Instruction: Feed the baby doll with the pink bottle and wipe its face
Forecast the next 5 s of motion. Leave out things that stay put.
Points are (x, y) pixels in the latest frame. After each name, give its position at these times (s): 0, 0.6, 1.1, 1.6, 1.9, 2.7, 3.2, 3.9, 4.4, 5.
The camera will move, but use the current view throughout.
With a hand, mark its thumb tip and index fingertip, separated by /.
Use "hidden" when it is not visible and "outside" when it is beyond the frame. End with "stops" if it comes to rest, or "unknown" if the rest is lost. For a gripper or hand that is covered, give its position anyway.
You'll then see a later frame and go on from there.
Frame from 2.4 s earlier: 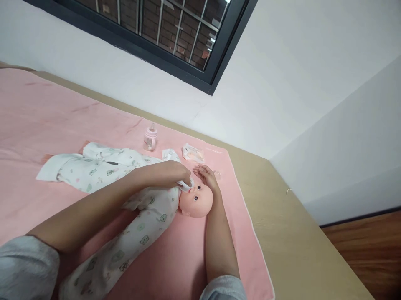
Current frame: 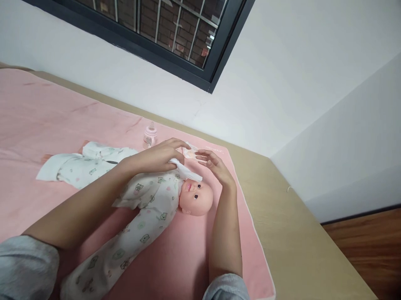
white wipe: (186, 171) (181, 153) (199, 149) (203, 163) (204, 137) (196, 151) stops
pink baby bottle: (150, 137) (150, 137) (150, 137) (150, 137) (150, 137) (150, 137) (150, 137) (150, 137) (152, 137) (158, 131)
left hand: (171, 163)/(180, 168) (173, 147)/(177, 148) (164, 136)/(167, 127) (153, 125)/(155, 118) (147, 121)/(151, 116) (145, 120)/(148, 119) (139, 118)/(142, 114) (150, 132)/(143, 119) (153, 139)/(154, 131) (161, 137)/(157, 119)
right hand: (206, 160)/(199, 152) (184, 164)/(187, 141) (208, 156)/(209, 146) (210, 158)/(210, 152) (206, 141)/(209, 138) (204, 158)/(211, 153) (227, 170)/(230, 166) (215, 175)/(226, 168) (216, 175)/(226, 168) (218, 170)/(228, 167)

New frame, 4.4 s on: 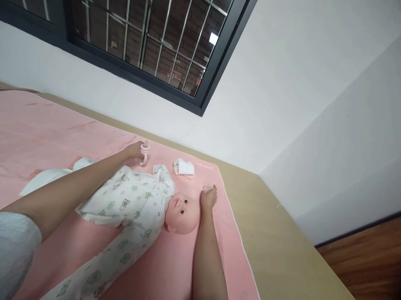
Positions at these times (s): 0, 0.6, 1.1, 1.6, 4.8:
pink baby bottle: (143, 153) (150, 149) (172, 168) (172, 171) (214, 189)
clear bottle cap: (207, 189) (210, 189) (197, 162) (185, 160) (222, 182)
left hand: (145, 155)/(146, 148) (152, 153)/(150, 137) (168, 177)/(175, 153) (168, 178)/(174, 148) unknown
right hand: (204, 191)/(214, 184) (206, 186)/(216, 183) (190, 165)/(205, 153) (171, 181)/(190, 151) (220, 197)/(223, 189)

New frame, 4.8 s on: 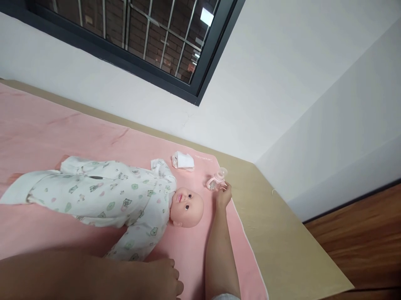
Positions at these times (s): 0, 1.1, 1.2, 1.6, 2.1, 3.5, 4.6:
pink baby bottle: (215, 181) (215, 181) (215, 181) (215, 181) (215, 181) (183, 169) (166, 176)
clear bottle cap: (222, 173) (222, 173) (222, 173) (222, 173) (222, 173) (199, 160) (179, 170)
right hand: (221, 188)/(224, 180) (218, 190)/(218, 183) (217, 190)/(216, 185) (218, 191)/(216, 185) (219, 192)/(216, 185) (193, 168)/(201, 150) (171, 176)/(177, 157)

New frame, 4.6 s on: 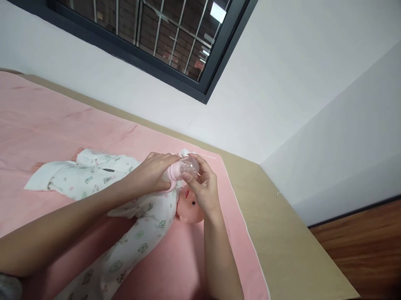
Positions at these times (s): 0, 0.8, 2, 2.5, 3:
pink baby bottle: (174, 172) (166, 158) (150, 144) stops
clear bottle cap: (190, 167) (227, 160) (217, 180) stops
left hand: (167, 178)/(182, 167) (163, 167)/(175, 148) (154, 149)/(151, 139) unknown
right hand: (182, 172)/(188, 154) (220, 160)/(229, 152) (218, 177)/(222, 176) (217, 179)/(221, 174) (203, 183)/(197, 178)

